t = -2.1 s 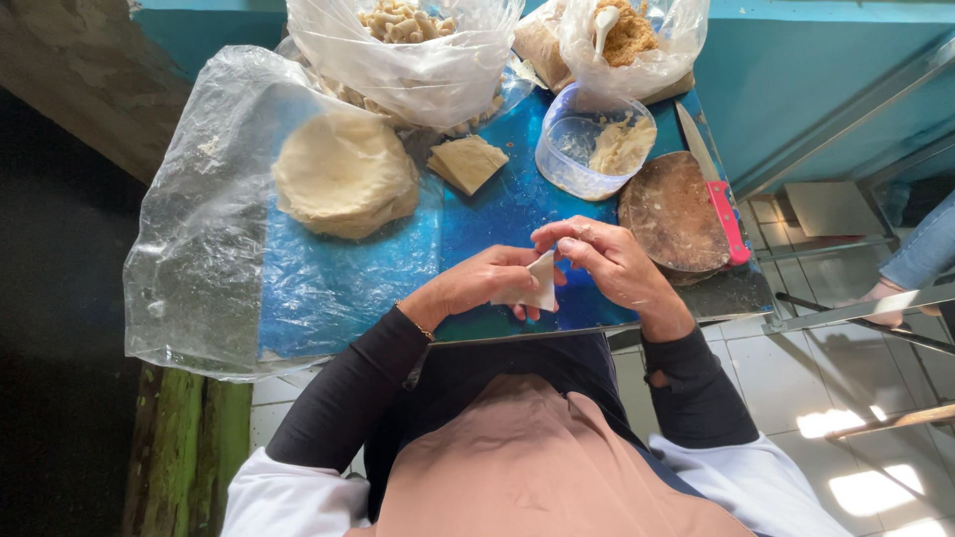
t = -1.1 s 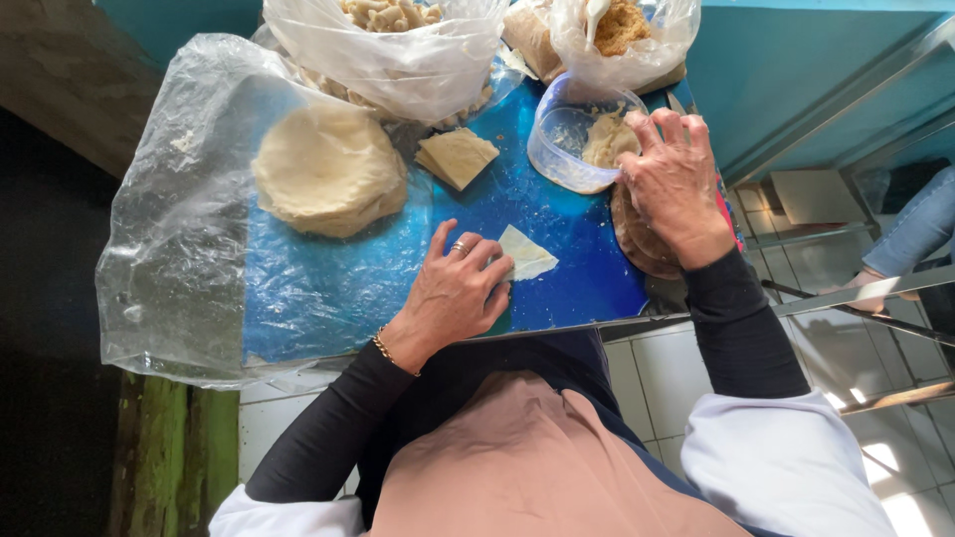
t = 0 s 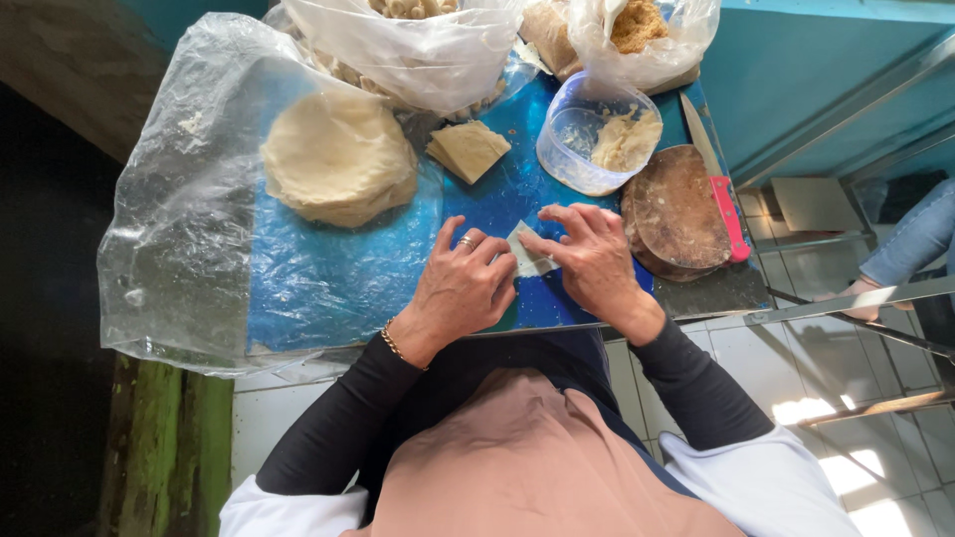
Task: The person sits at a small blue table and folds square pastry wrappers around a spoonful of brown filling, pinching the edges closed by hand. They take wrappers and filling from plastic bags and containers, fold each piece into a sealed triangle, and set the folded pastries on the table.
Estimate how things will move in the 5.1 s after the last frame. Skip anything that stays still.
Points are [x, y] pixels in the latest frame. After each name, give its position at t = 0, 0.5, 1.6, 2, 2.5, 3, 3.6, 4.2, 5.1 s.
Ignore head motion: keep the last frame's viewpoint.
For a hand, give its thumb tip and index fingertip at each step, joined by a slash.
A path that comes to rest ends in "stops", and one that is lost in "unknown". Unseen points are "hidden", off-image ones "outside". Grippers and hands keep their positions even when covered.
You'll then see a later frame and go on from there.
small white plastic spoon: [612, 15] [612, 15] [614, 38] [652, 33] [563, 199] [541, 245] [549, 238] [645, 18] [661, 34]
left hand: [508, 282]/[504, 270] [509, 288]/[504, 278] [512, 288]/[507, 283] [505, 280]/[503, 272] [492, 255]/[506, 230] [496, 283]/[519, 254] [495, 282]/[509, 258] [491, 276]/[494, 259] [491, 264]/[484, 263]
right hand: [559, 247]/[522, 237] [660, 13]/[665, 10] [629, 32]/[618, 29] [668, 33]/[664, 26] [591, 206]/[582, 198] [563, 257]/[553, 245] [578, 246]/[567, 236] [686, 8]/outside [547, 257]/[555, 252]

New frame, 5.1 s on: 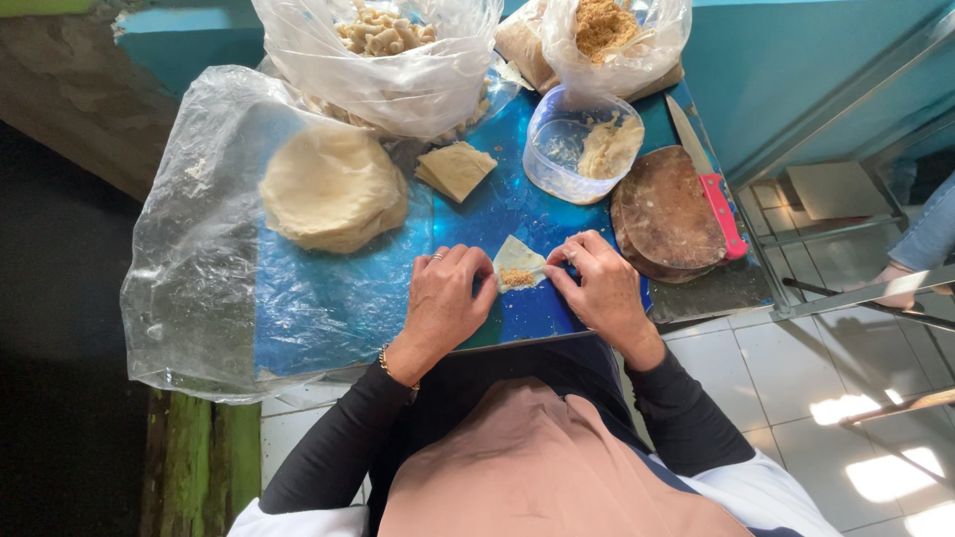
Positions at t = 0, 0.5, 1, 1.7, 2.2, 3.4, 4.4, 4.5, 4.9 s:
thin triangular pastry wrapper: [518, 265] [515, 263] [513, 256] [513, 253] [514, 248] [518, 246] [413, 39] [400, 12] hidden
left hand: [493, 277]/[485, 277] [509, 285]/[505, 271] [504, 271]/[503, 268] [505, 261]/[500, 255] [508, 254]/[503, 247] [509, 249]/[510, 245] [487, 239]/[495, 227] [490, 240]/[498, 227] [501, 239]/[504, 229]
right hand: [548, 267]/[555, 261] [539, 276]/[539, 259] [520, 283]/[519, 269] [519, 274]/[522, 267] [517, 272]/[524, 259] [524, 251]/[527, 244] unknown

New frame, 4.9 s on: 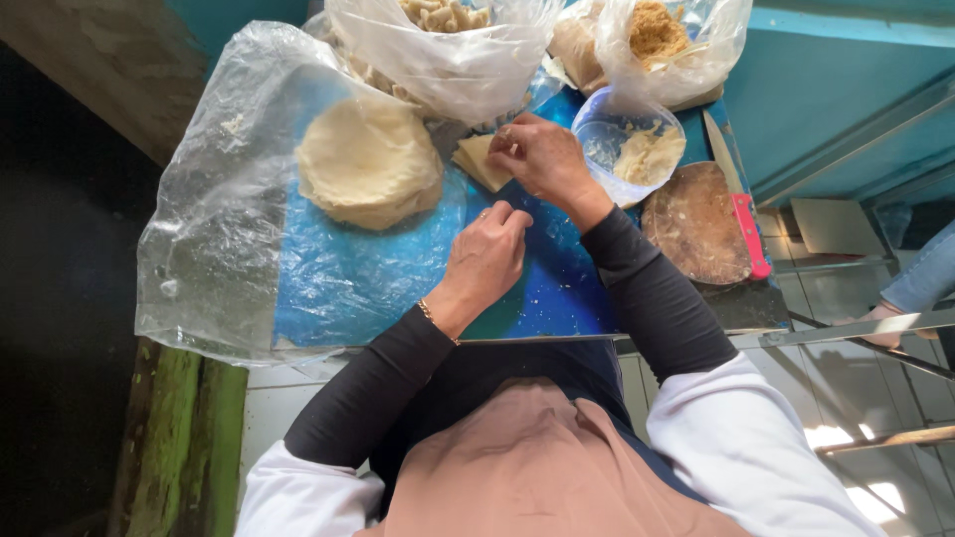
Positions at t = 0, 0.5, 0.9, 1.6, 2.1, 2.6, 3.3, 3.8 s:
small bunch of pastry wrappers: [480, 154] [508, 137] [534, 212] [541, 217] [528, 236] [526, 224] [481, 190] [504, 202]
thin triangular pastry wrapper: hidden hidden hidden hidden [539, 249] [578, 218] [542, 213] [542, 253]
left hand: [519, 234]/[524, 225] [501, 213]/[510, 196] [522, 210]/[528, 200] [529, 223]/[537, 234] [538, 239]/[538, 254] [508, 208]/[517, 222] [472, 179]/[486, 196] [495, 194]/[505, 210]
right hand: [490, 161]/[496, 151] [519, 129]/[518, 120] [556, 209]/[547, 190] [548, 242]/[550, 231] [551, 245]/[557, 227] [602, 220]/[598, 196] [538, 243]/[544, 235] [576, 271]/[574, 257]

